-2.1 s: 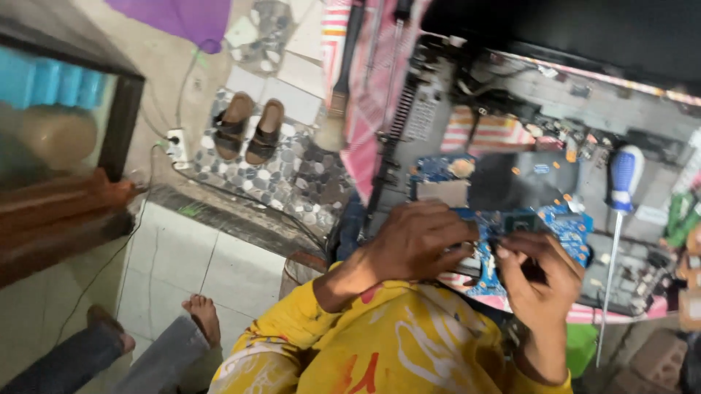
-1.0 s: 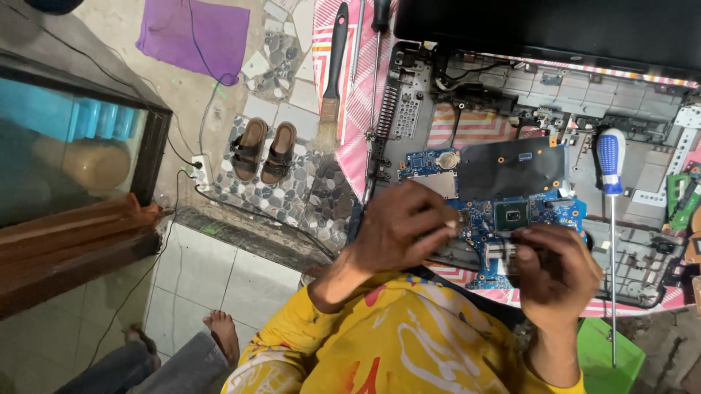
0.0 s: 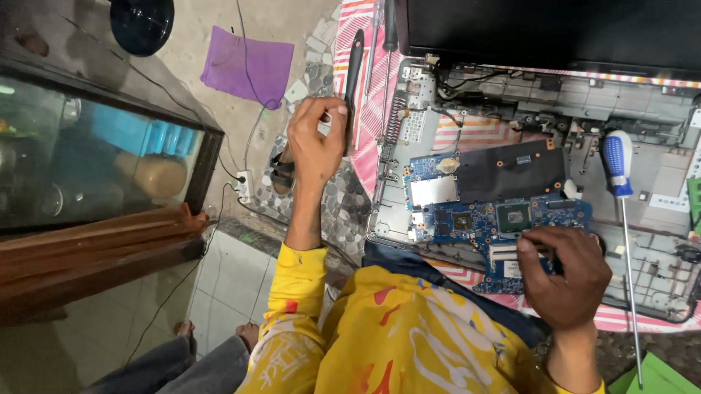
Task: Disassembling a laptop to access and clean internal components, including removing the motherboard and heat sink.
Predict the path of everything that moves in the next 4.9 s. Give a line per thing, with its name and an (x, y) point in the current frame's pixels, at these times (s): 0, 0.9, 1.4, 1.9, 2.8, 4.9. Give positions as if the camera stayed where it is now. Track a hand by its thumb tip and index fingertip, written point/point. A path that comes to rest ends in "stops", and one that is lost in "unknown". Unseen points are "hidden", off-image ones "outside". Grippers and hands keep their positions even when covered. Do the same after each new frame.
black-handled paintbrush: (353, 82) (474, 247) (662, 184) (616, 147) (474, 167) hidden
blue and white screwdriver: (623, 219) (623, 219) (623, 219) (623, 219) (623, 219) (665, 227)
blue laptop motherboard: (495, 208) (495, 208) (501, 218) (501, 216) (515, 194) (497, 212)
left hand: (338, 111)/(343, 106) (431, 243)/(429, 215) (473, 242)/(477, 192) (468, 247)/(478, 198) (471, 244)/(480, 195) (639, 212)/(666, 204)
right hand: (523, 242)/(529, 237) (610, 277)/(582, 246) outside (624, 170)/(630, 170) (488, 200)/(484, 182) unknown

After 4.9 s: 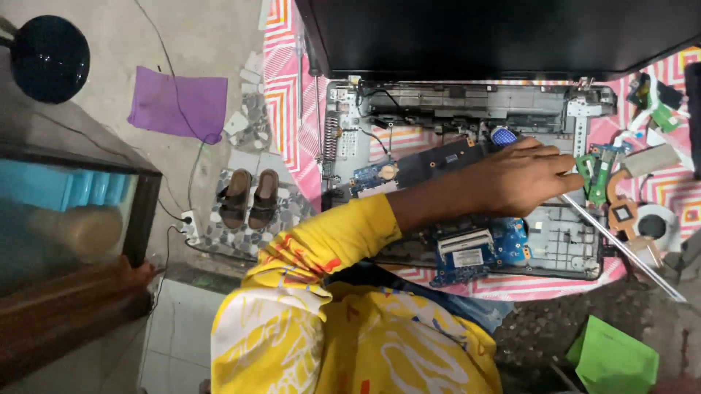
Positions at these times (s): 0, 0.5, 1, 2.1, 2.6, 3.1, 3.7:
black-handled paintbrush: hidden (643, 225) (587, 179) (549, 177) stops
blue and white screwdriver: (575, 204) (446, 139) (432, 135) (480, 222) (486, 209) (449, 185) (441, 194)
left hand: (552, 194)/(570, 184) (390, 198)/(394, 195) (386, 200)/(392, 194) (429, 256)/(435, 254) (335, 189)/(336, 179) (316, 145)/(311, 155) (309, 128)/(311, 137)

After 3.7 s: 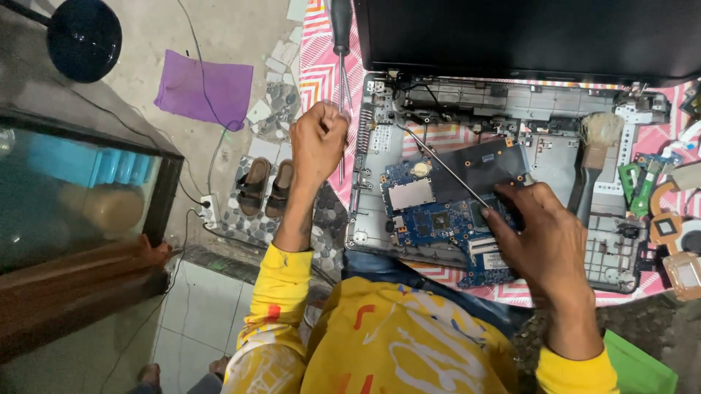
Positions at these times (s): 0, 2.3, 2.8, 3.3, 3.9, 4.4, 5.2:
blue and white screwdriver: (471, 194) (511, 233) stops
black-handled screwdriver: (342, 66) hidden hidden outside outside outside hidden
left hand: (339, 119)/(340, 127) (505, 351)/(487, 364) (504, 329)/(489, 344) (491, 251)/(475, 269) (457, 235)/(452, 260) (443, 229)/(437, 252) (425, 229)/(425, 251)

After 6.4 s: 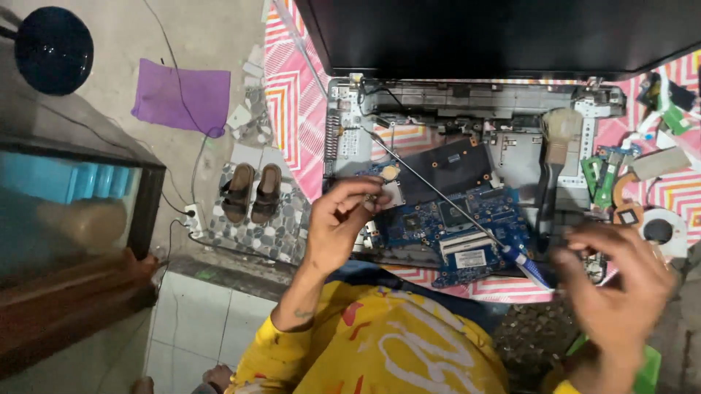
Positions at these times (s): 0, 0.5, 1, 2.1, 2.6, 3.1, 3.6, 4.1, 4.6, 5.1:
blue and white screwdriver: (471, 217) (464, 211) (472, 215) (431, 239) (459, 244) (457, 249) (459, 245) (445, 253) (453, 258) (460, 264)
small metal hinge piece: (370, 200) (340, 185) (319, 164) (288, 165) (299, 183) (307, 188) (332, 190) (341, 198) (335, 198) (333, 194)
left hand: (372, 209)/(378, 191) (340, 195)/(341, 173) (312, 171)/(325, 157) (290, 174)/(296, 156) (308, 196)/(308, 183) (316, 203)/(315, 189) (344, 208)/(344, 190) (343, 209)/(351, 190) (340, 209)/(346, 193) (336, 202)/(345, 188)
right hand: (566, 253)/(580, 235) (505, 259)/(505, 240) (533, 275)/(527, 263) (504, 301)/(498, 293) (535, 303)/(541, 321) (527, 302)/(516, 292) (515, 301)/(517, 291) (496, 300)/(479, 290) (488, 306)/(491, 292) (494, 315)/(498, 297)

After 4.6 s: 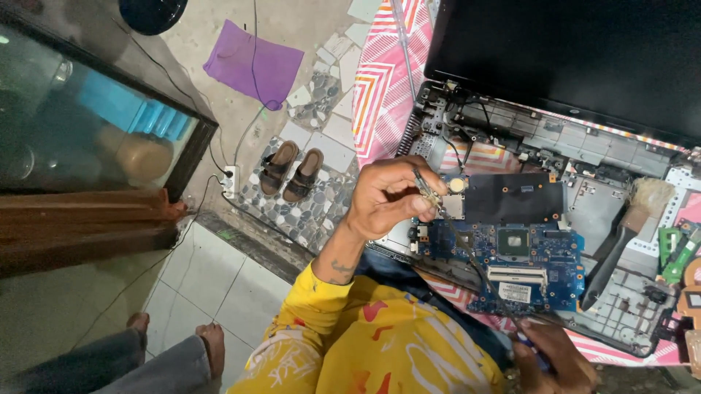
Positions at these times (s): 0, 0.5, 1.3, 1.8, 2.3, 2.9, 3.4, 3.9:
blue and white screwdriver: (490, 287) (492, 295) (488, 297) (486, 300) (489, 305) (489, 302) (512, 297) (566, 299)
small metal hinge piece: (427, 189) (428, 184) (419, 189) (418, 189) (413, 192) (413, 194) (460, 194) (579, 200)
left hand: (429, 201)/(439, 188) (429, 193)/(441, 182) (418, 198)/(430, 185) (417, 198)/(430, 185) (411, 200)/(423, 187) (410, 204)/(420, 193) (451, 207)/(466, 177) (570, 224)/(579, 186)
right hand: (517, 343)/(524, 331) (516, 355)/(526, 338) (519, 364)/(520, 349) (527, 366)/(514, 352) (520, 351)/(512, 352) (524, 369)/(526, 346) (552, 355)/(536, 340) (588, 351)/(564, 332)

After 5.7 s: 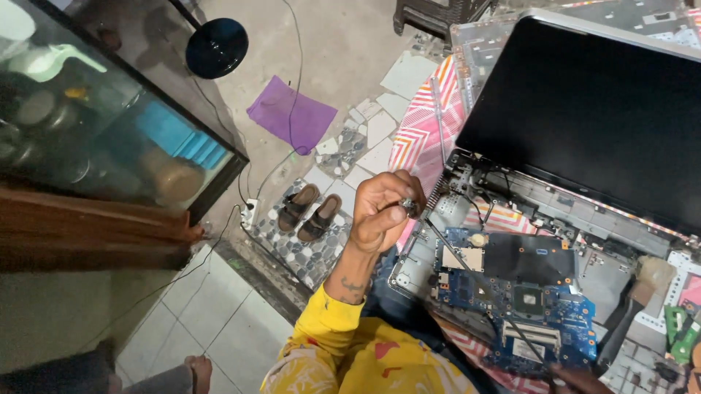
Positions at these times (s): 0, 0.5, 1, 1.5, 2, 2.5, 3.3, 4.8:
blue and white screwdriver: (509, 317) (498, 313) (499, 315) (502, 316) (504, 317) (502, 320) (494, 325) (501, 326)
small metal hinge piece: (409, 206) (410, 199) (407, 196) (394, 181) (401, 189) (405, 200) (422, 199) (468, 200)
left hand: (404, 214)/(409, 196) (404, 203)/(410, 192) (403, 201)/(404, 187) (388, 187)/(384, 182) (398, 194)/(396, 180) (399, 204)/(398, 193) (416, 201)/(417, 194) (447, 192)/(468, 189)
right hand: outside/(543, 380) (547, 381)/(539, 357) (548, 383)/(540, 360) (552, 389)/(550, 361) outside/(541, 356) (559, 383)/(553, 361) (541, 391)/(535, 375) (541, 377)/(511, 372)

